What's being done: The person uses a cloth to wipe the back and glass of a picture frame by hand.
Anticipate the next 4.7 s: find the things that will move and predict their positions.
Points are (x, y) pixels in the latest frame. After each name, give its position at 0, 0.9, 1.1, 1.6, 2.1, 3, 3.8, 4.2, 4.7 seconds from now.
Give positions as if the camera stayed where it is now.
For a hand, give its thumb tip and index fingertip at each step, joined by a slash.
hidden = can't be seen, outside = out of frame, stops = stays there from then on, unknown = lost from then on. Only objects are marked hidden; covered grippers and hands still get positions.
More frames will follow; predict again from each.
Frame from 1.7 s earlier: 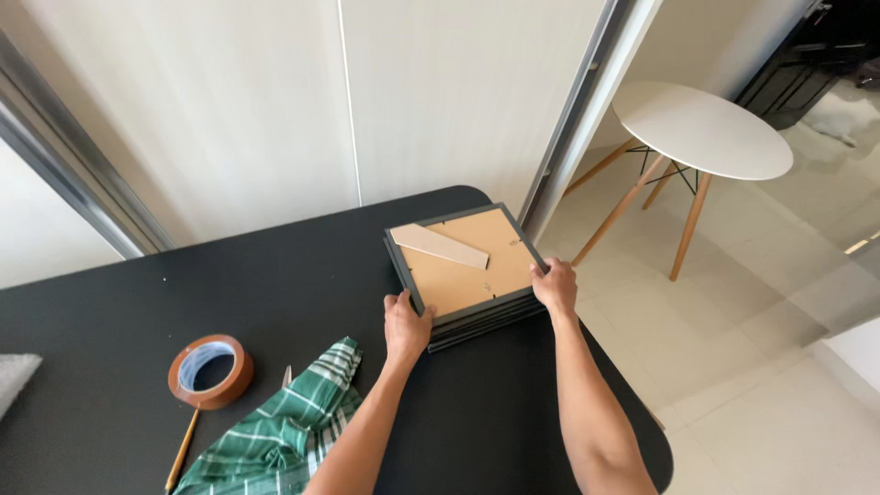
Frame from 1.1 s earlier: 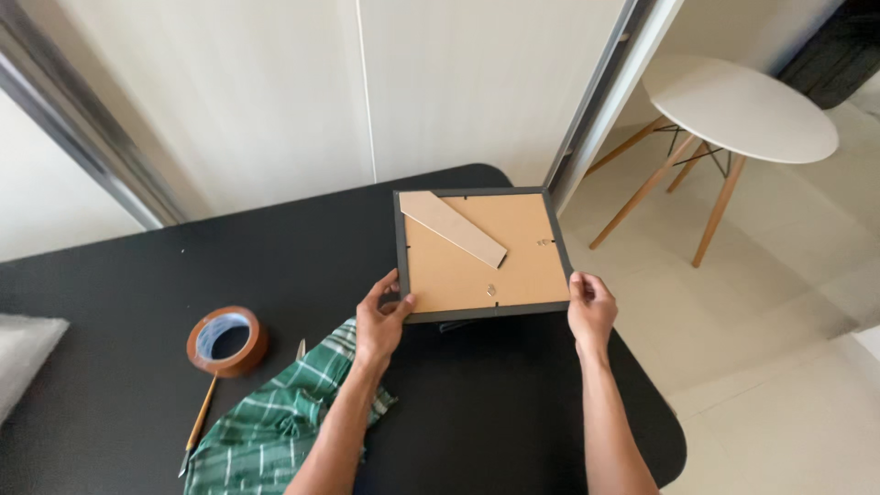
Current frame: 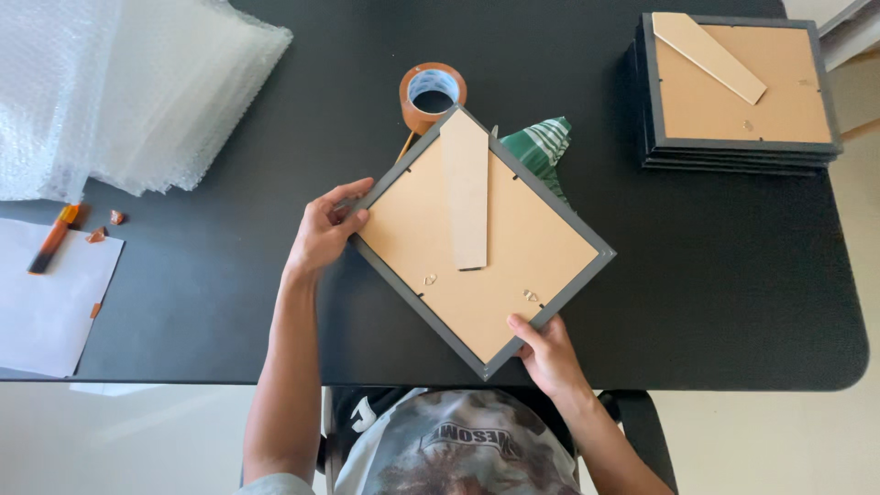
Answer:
black picture frame with brown backing: (477, 242) (354, 312) (354, 303) (405, 291) (454, 296) (448, 287) (455, 282) stops
green plaid cloth: (536, 151) (536, 151) (472, 187) (605, 195) (621, 220) (629, 223) stops
craft knife with wooden handle: (406, 146) (406, 146) (406, 146) (406, 146) (406, 146) (395, 146) (502, 171) (482, 222) (468, 227)
left hand: (367, 216)/(368, 182) (246, 327)/(251, 323) (237, 318)/(241, 315) (309, 291)/(307, 300) (364, 297)/(363, 298) (363, 288)/(355, 291) (368, 286)/(358, 275) (417, 232)/(409, 208) (432, 232)/(429, 209)
right hand: (507, 315)/(512, 298) (467, 238)/(469, 177) (485, 207)/(476, 186) (672, 209)/(650, 189) (613, 227)/(617, 193) (395, 152)/(390, 145) (487, 183)/(497, 162) (477, 226)/(477, 219) (465, 227)/(468, 226)

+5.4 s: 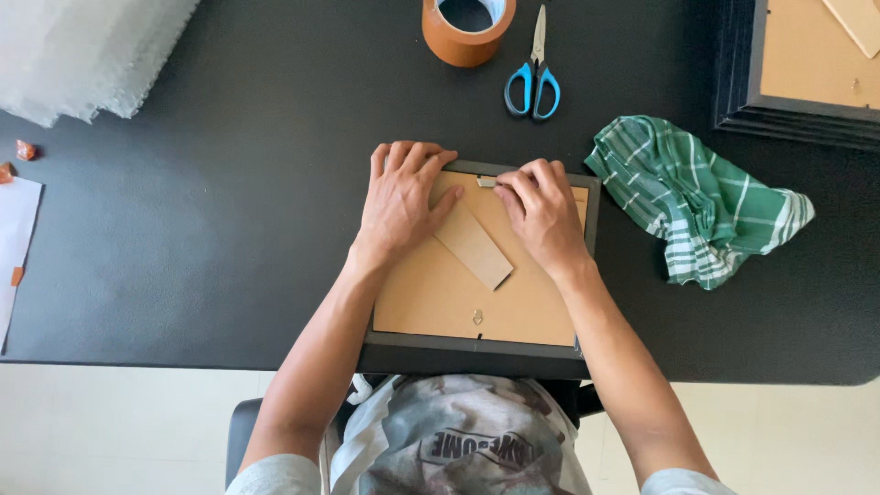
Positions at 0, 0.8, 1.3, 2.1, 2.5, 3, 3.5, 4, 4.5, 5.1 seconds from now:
craft knife with wooden handle: (503, 184) (503, 186) (502, 186) (499, 179) (495, 178) (493, 175) hidden hidden hidden (594, 299)
left hand: (458, 194)/(454, 155) (459, 193)/(455, 156) (458, 195)/(455, 157) (456, 195)/(454, 159) (456, 196)/(454, 160) (456, 196)/(453, 161) (456, 194)/(453, 158) (456, 193)/(452, 158) (456, 190)/(453, 155) (442, 175)/(430, 150)
right hand: (497, 187)/(502, 182) (500, 189)/(505, 188) (497, 186)/(506, 183) (496, 181)/(498, 166) (494, 180)/(498, 162) (494, 175)/(501, 165) (495, 177)/(495, 161) (493, 175)/(495, 163) (492, 173)/(497, 162) (569, 301)/(605, 266)

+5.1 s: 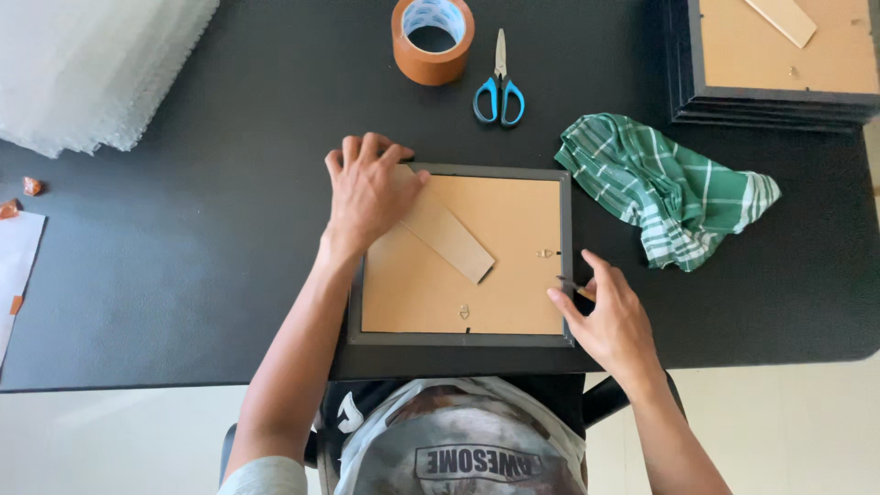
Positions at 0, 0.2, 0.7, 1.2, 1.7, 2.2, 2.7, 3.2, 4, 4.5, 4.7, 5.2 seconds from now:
craft knife with wooden handle: (579, 289) (580, 279) (524, 169) (479, 138) (486, 148) (482, 151) (478, 145) (482, 153) stops
left hand: (421, 181)/(408, 159) (390, 184)/(386, 162) (338, 266)/(326, 240) (380, 315)/(366, 310) (428, 152)/(434, 134) (420, 150)/(437, 134) stops
right hand: (553, 290)/(586, 256) (566, 280)/(584, 245) (529, 179)/(520, 153) (470, 145)/(460, 117) (478, 148)/(481, 143) (474, 149)/(477, 149) (473, 144)/(479, 146) (478, 154)/(483, 154) (473, 159)/(492, 147) (492, 156)/(500, 155) stops

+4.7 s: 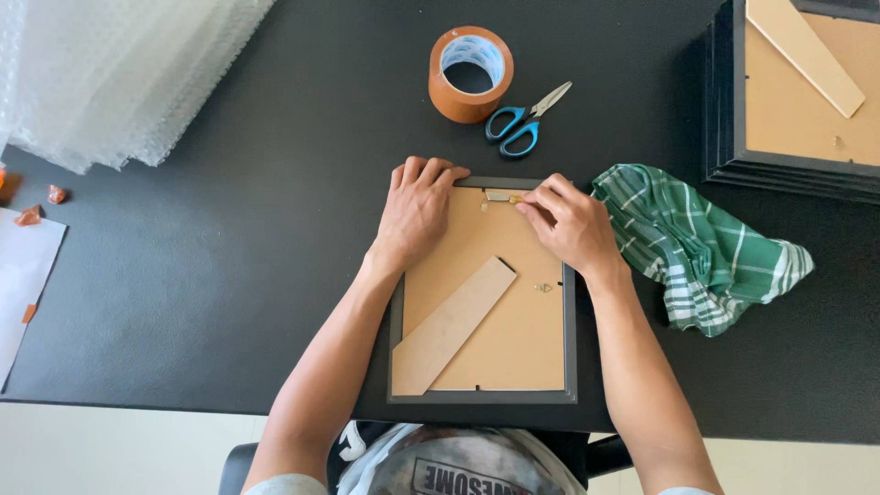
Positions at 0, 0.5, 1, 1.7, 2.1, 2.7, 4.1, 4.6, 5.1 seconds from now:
craft knife with wooden handle: (517, 199) (515, 197) (512, 195) (517, 192) (521, 192) (516, 188) (593, 302) (568, 220) (557, 205)
left hand: (446, 193)/(463, 177) (446, 193)/(463, 179) (446, 191)/(464, 179) (441, 193)/(463, 179) (445, 194)/(457, 178) (443, 193)/(457, 179) (433, 183)/(423, 176) (381, 281)/(360, 280) (415, 281)/(397, 270)
right hand: (524, 204)/(528, 203) (520, 201)/(525, 203) (515, 200)/(526, 198) (518, 195)/(527, 188) (515, 201)/(529, 191) (512, 192)/(533, 191) (566, 323)/(586, 314) (559, 236)/(568, 220) (567, 216)/(566, 211)

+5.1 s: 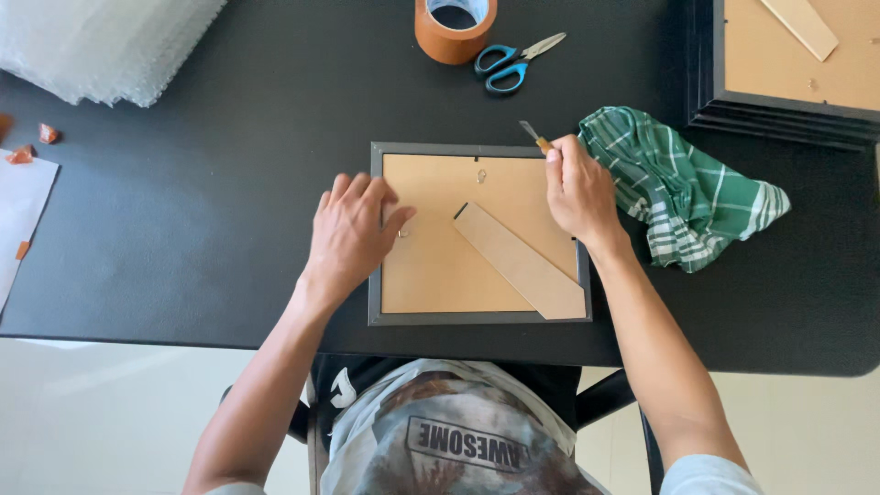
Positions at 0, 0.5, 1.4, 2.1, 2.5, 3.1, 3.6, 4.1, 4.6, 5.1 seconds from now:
black picture frame with brown backing: (480, 234) (481, 238) (480, 237) (478, 235) (480, 237) (480, 237) (481, 235) (480, 236) (470, 234) (458, 232)
craft knife with wooden handle: (543, 144) (512, 174) (512, 167) (505, 164) (505, 161) (504, 157) (511, 160) (507, 157) (588, 202) (533, 150)
left hand: (406, 215)/(389, 205) (452, 172)/(451, 146) (452, 173)/(454, 147) (450, 171)/(452, 148) (450, 174)/(453, 151) (450, 171)/(453, 150) (452, 169)/(454, 148) (451, 169)/(452, 148) (436, 161)/(428, 148) (379, 212)/(358, 212)
right hand: (553, 153)/(551, 151) (513, 180)/(516, 167) (510, 174)/(516, 164) (506, 170)/(524, 166) (506, 163)/(524, 166) (507, 154)/(527, 162) (512, 166)/(530, 168) (509, 158)/(530, 161) (596, 206)/(604, 225) (541, 156)/(550, 166)

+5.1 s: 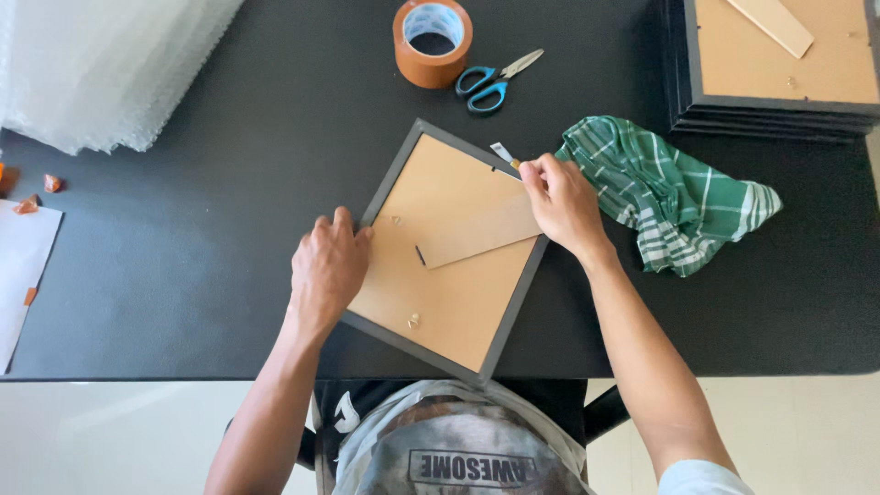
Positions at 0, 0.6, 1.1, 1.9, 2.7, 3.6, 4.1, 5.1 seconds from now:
black picture frame with brown backing: (447, 249) (458, 265) (460, 269) (462, 267) stops
craft knife with wooden handle: (516, 164) (510, 175) (506, 181) (505, 183) (506, 184) (504, 184) (502, 176) (502, 171)
left hand: (368, 234)/(348, 235) (407, 215)/(395, 203) (420, 172)/(424, 154) (416, 173)/(427, 161) (415, 173)/(426, 161) (414, 175)/(428, 162) stops
right hand: (524, 169)/(534, 178) (506, 180)/(511, 171) (503, 189)/(510, 182) (500, 189)/(514, 187) (497, 187)/(516, 187) (500, 189)/(513, 187) (498, 181)/(504, 160) (495, 173)/(511, 171)

